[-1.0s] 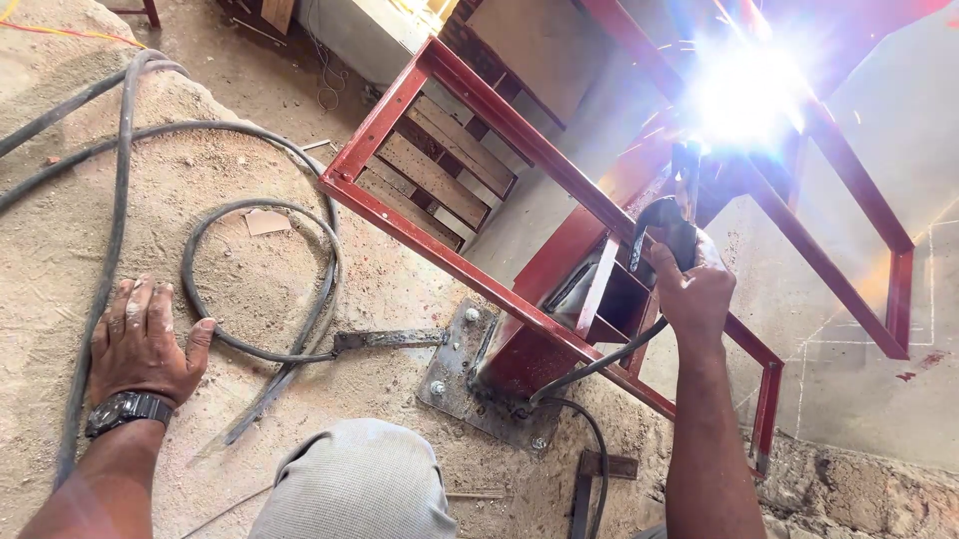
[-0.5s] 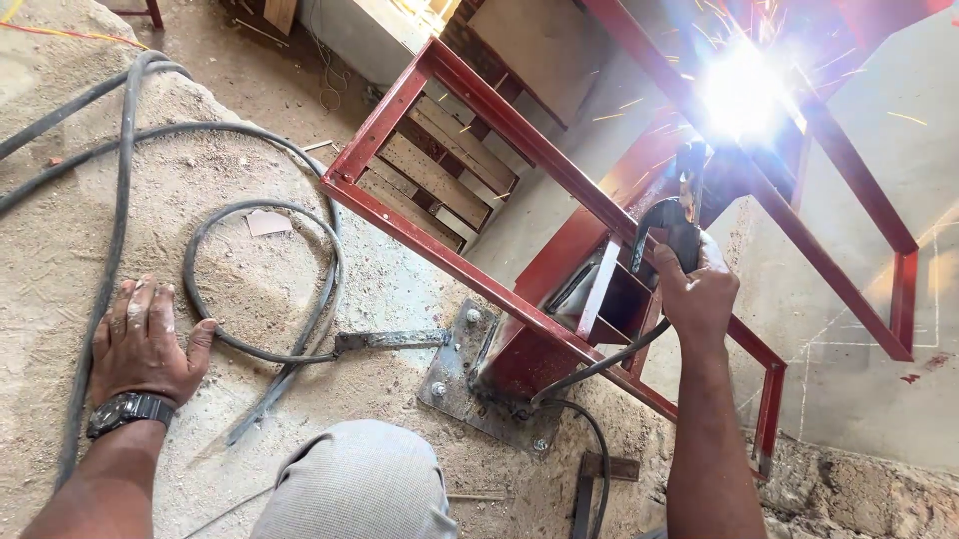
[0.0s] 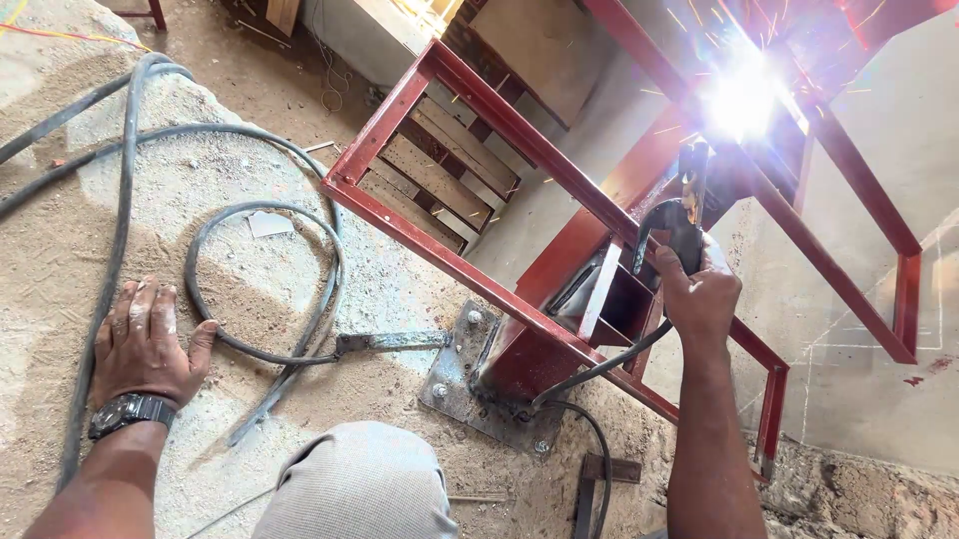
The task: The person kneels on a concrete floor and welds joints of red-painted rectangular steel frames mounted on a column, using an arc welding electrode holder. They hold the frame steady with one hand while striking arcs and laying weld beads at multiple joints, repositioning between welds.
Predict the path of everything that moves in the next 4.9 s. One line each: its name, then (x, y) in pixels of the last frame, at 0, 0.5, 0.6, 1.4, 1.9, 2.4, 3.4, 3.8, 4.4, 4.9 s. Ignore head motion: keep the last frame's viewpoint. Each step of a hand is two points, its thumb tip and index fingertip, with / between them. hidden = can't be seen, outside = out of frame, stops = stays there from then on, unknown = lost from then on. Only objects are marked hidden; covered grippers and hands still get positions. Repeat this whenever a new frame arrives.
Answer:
black welding electrode holder with cable: (686, 231) (686, 232) (686, 232) (659, 248) (675, 230) (655, 238) (681, 233) stops
right hand: (661, 246)/(682, 233) (660, 250)/(681, 245) (659, 250)/(681, 246) (647, 272)/(682, 231) (673, 285)/(691, 238) (673, 274)/(673, 245) (662, 252)/(684, 225) stops

